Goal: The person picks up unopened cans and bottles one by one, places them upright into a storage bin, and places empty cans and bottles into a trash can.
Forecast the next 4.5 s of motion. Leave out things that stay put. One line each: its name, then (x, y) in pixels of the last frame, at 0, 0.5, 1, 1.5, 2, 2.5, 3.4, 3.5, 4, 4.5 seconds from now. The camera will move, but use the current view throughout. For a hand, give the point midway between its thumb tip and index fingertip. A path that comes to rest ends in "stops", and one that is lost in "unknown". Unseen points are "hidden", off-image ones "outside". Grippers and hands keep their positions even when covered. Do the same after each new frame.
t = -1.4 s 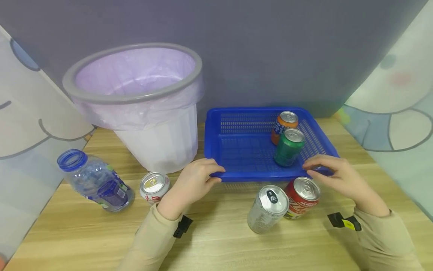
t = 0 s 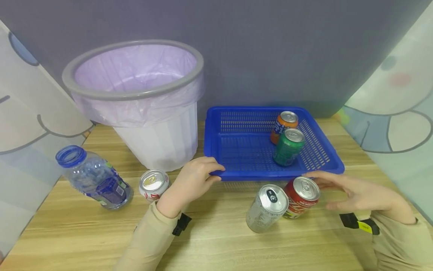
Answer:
right hand: (320, 194) (311, 196) (303, 196) (302, 201) (300, 204) (300, 205) (298, 204) (298, 204) (298, 205) (301, 208)

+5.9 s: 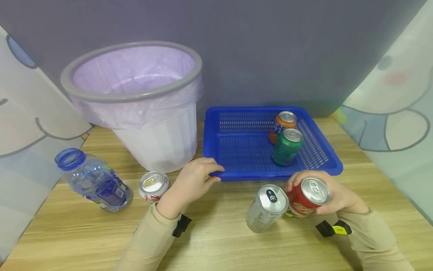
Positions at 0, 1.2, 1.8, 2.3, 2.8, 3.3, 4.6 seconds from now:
red cola can: (307, 197) (309, 189) (310, 187) (312, 185) (315, 178) (312, 169) hidden
right hand: (306, 202) (310, 188) (311, 184) (314, 182) (318, 172) (313, 162) unknown

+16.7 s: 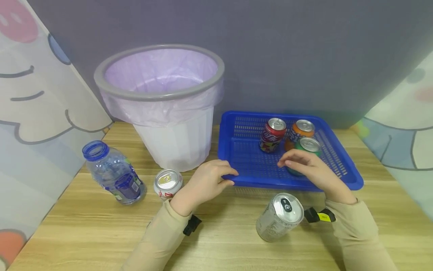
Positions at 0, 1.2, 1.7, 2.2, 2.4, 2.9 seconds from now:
right hand: (286, 163) (299, 187) (299, 201) (288, 215) (285, 217) (282, 220)

